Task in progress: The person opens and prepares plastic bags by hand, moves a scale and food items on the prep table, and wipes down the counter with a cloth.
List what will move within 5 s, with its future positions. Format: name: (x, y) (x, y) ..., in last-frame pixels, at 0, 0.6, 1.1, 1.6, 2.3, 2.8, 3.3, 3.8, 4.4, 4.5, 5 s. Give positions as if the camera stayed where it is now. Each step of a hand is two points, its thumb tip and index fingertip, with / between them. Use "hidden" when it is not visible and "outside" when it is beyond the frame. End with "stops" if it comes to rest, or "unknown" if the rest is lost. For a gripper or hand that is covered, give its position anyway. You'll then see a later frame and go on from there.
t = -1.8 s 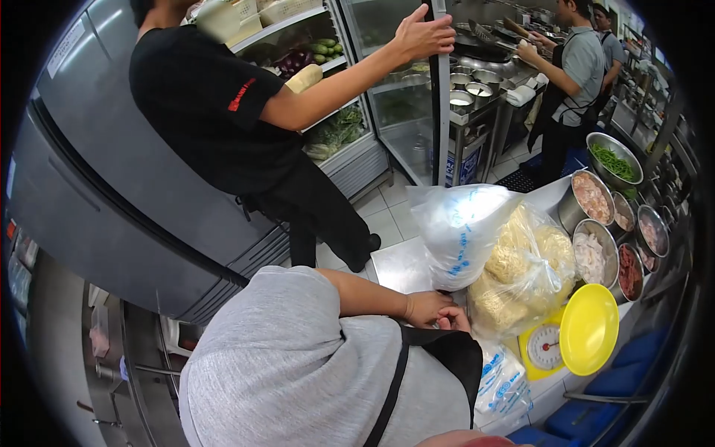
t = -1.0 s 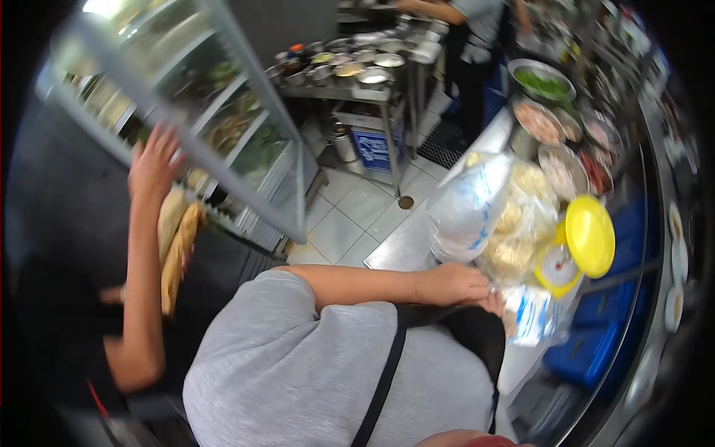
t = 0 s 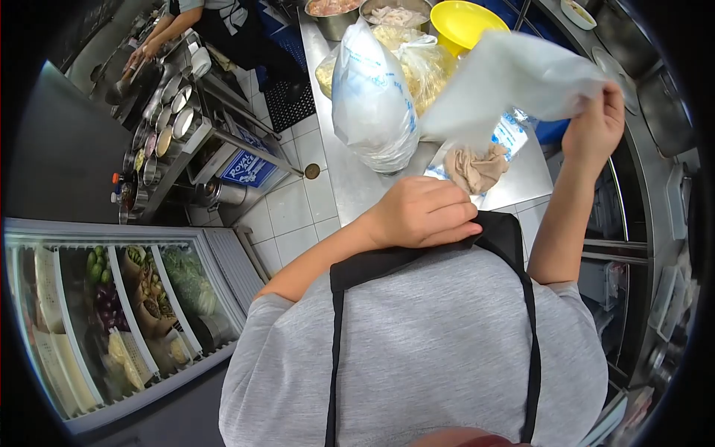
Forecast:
single clear plastic bag: (508, 84) (492, 148) (451, 146) (450, 128) (334, 148) (267, 32) (336, 77) (358, 95) (359, 84) (362, 85) (372, 101)
left hand: (470, 230)/(470, 212) (476, 155)/(474, 148) (350, 177)/(377, 169) (407, 147)/(376, 136) (398, 278)/(346, 102) (170, 99)/(175, 79) (369, 131)/(343, 91) (365, 156)/(351, 122) (360, 155)/(350, 91) (364, 156)/(344, 94) (368, 172)/(361, 112)
right hand: (593, 79)/(590, 75) (540, 120)/(531, 131) (507, 112)/(505, 113) (453, 209)/(498, 203) (355, 232)/(384, 199) (389, 134)/(430, 59) (376, 134)/(401, 93) (390, 165)/(405, 132) (395, 148)/(396, 104) (392, 149)/(403, 115) (404, 154)/(408, 119)

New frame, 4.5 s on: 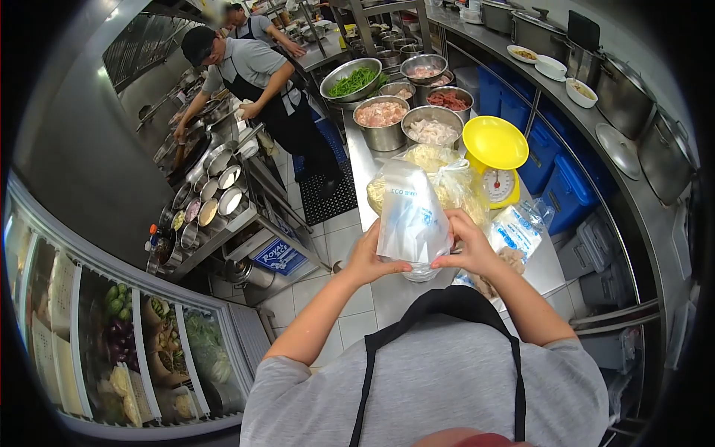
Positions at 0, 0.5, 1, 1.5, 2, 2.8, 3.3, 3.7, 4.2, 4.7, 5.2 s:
single clear plastic bag: (412, 212) (418, 225) (422, 227) (415, 230) (370, 252) (505, 233) (454, 171) (429, 189) (440, 195) (410, 192) (411, 201)
left hand: (410, 272)/(395, 217) (410, 284)/(407, 232) (426, 283)/(392, 231) (416, 281)/(376, 220) (172, 256)/(230, 115) (464, 233)/(463, 181) (437, 191)/(434, 201) (432, 206)/(412, 219) (431, 223)/(397, 226) (378, 201)/(374, 200) (410, 265)/(390, 255)
right hand: (435, 268)/(443, 239) (444, 272)/(447, 242) (428, 275)/(443, 214) (424, 268)/(431, 210) (418, 277)/(459, 141) (545, 198)/(523, 194) (474, 257)/(484, 241) (426, 250)/(444, 216) (456, 225)/(462, 218) (434, 248)/(454, 214) (437, 266)/(447, 238)

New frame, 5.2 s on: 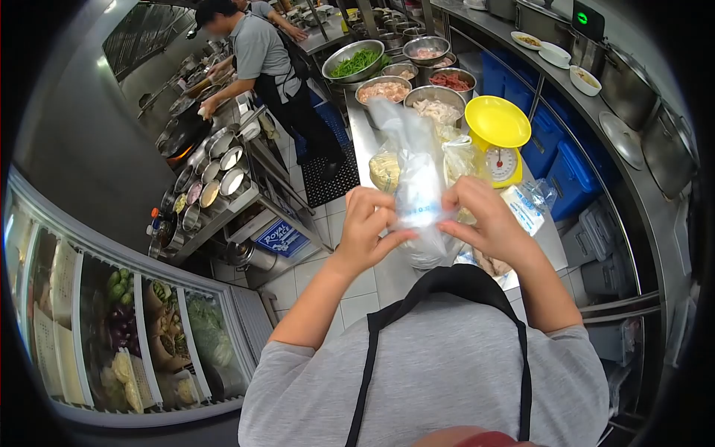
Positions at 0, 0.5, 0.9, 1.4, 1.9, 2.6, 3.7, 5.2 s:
single clear plastic bag: (413, 168) (418, 181) (429, 181) (430, 191) (430, 192) (408, 201) (374, 169) hidden
stack of opened plastic bags on a bottle: (426, 237) (426, 237) (426, 237) (426, 237) (426, 237) (414, 214) (390, 191) (388, 192)
beige cloth: (492, 263) (492, 263) (492, 263) (492, 263) (492, 263) (492, 263) (492, 263) (533, 239)
folded stack of flat plastic bags: hidden hidden hidden hidden hidden hidden (464, 272) (476, 216)
left hand: (413, 233)/(392, 223) (412, 256)/(396, 248) (415, 261)/(397, 224) (410, 257)/(397, 219) (422, 276)/(387, 242) (426, 261)/(376, 204) (401, 243)/(382, 217) (457, 215)/(453, 209)
right hand: (440, 234)/(450, 205) (442, 253)/(451, 235) (442, 252)/(457, 220) (442, 252)/(443, 225) (446, 261)/(454, 217) (434, 258)/(448, 197) (457, 254)/(452, 235) (533, 241)/(526, 228)

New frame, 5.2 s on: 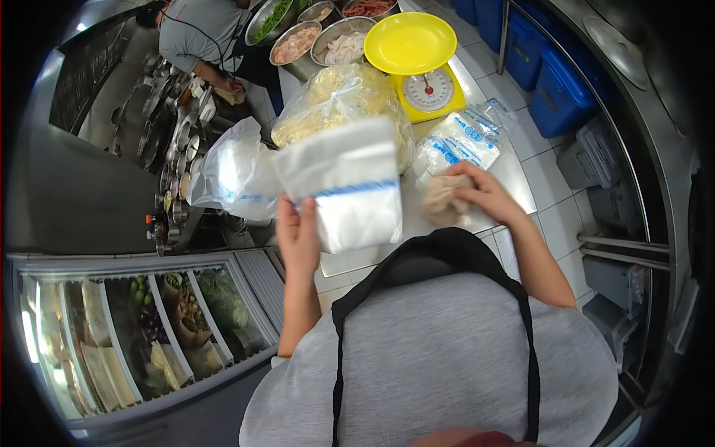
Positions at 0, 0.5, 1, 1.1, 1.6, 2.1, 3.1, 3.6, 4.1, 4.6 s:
beige cloth: (446, 197) (367, 218) (367, 218) (367, 218) (367, 218) (367, 218) (367, 218) (367, 218) (381, 205) (378, 207)
blue-printed packet of plastic bags: (461, 143) (452, 151) (470, 135) (468, 120) (453, 159) (467, 164) (475, 175) (627, 134) (662, 119) (662, 119)
folded stack of flat plastic bags: (344, 187) (514, 161) (489, 208) (471, 202) (466, 220) (459, 225) hidden hidden hidden hidden
left hand: (309, 196)/(308, 188) (430, 184)/(435, 169) (456, 160)/(453, 155) (469, 158)/(464, 152) (456, 222)/(458, 214) (431, 202)/(431, 194) (456, 233)/(458, 228) (487, 191)/(489, 182) (389, 211)/(386, 207) (381, 242)/(370, 220)
right hand: (457, 194)/(447, 176) (509, 179)/(510, 163) (483, 224)/(484, 211) (472, 220)/(478, 207) (455, 228)/(459, 228) (466, 216)/(462, 202) (464, 235)/(488, 208) (668, 174)/(671, 161) (508, 115)/(507, 99) (406, 214)/(407, 172)

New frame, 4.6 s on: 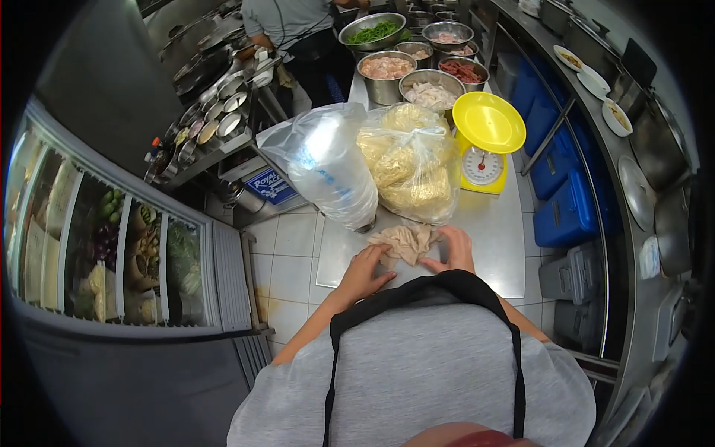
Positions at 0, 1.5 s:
beige cloth: (407, 242) (601, 387)
left hand: (393, 273)/(392, 250) (589, 361)/(595, 350)
right hand: (426, 258)/(443, 224) (534, 410)/(534, 409)

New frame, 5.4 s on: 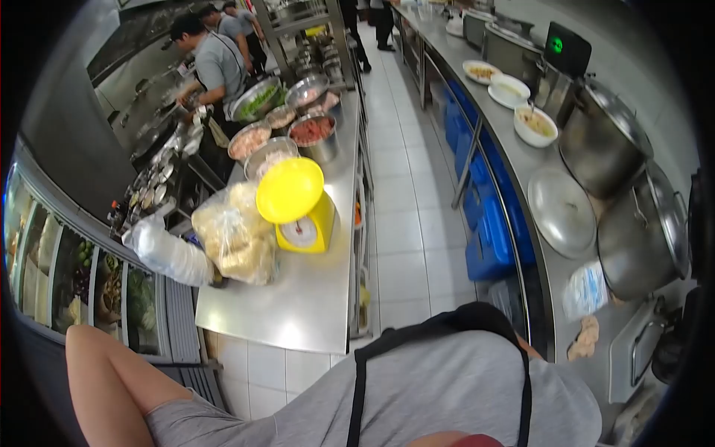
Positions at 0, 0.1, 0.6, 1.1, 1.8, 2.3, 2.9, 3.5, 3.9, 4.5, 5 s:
stack of opened plastic bags on a bottle: (170, 253) (170, 253) (170, 253) (170, 253) (170, 253) (170, 253) (168, 252) (165, 279) (162, 292) (143, 337) (155, 340)
knotted bag of yellow noodles: (237, 235) (237, 235) (237, 235) (237, 235) (237, 235) (237, 235) (237, 235) (238, 238) (232, 252) (254, 295) (341, 328)
left hand: outside outside outside/(410, 425) (526, 383)/(524, 344) unknown
right hand: (480, 342)/(485, 340) (475, 331)/(480, 327) (472, 283)/(477, 281) (490, 286)/(494, 283) (479, 271)/(481, 269) (369, 262)/(367, 256) (239, 253)/(230, 226) (224, 250)/(225, 233) (217, 276)/(212, 268) (245, 332)/(252, 323) (319, 320)/(324, 315)

